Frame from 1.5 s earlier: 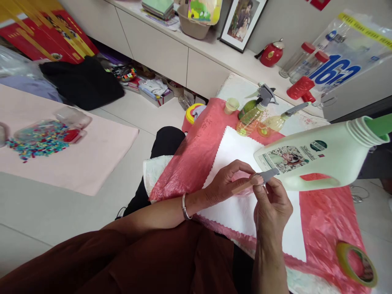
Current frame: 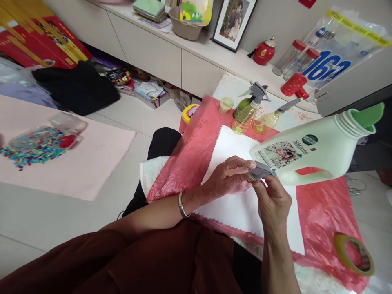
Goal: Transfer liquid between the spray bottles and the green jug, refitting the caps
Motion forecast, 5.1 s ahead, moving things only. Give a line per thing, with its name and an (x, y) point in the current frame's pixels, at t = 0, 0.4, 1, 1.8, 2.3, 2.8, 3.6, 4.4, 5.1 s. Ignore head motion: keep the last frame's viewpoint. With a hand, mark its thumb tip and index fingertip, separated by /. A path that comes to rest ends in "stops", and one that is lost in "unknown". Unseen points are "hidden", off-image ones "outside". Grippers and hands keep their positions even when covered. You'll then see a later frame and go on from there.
pink translucent spray bottle: (241, 181) (239, 182) (238, 182) (241, 184) (250, 185) (247, 189) (263, 185) (262, 186) (264, 193)
grey spray head with pink trigger: (260, 171) (258, 169) (258, 171) (260, 170) (253, 167) (251, 163) (284, 141) (285, 148) (284, 151)
left hand: (253, 175)/(252, 174) (251, 172)/(253, 176) (253, 174)/(252, 177) (254, 175)/(257, 179) (263, 182)/(251, 170) (256, 180)/(249, 167) (289, 161)/(276, 155) (295, 166)/(275, 155) (294, 168)/(280, 158)

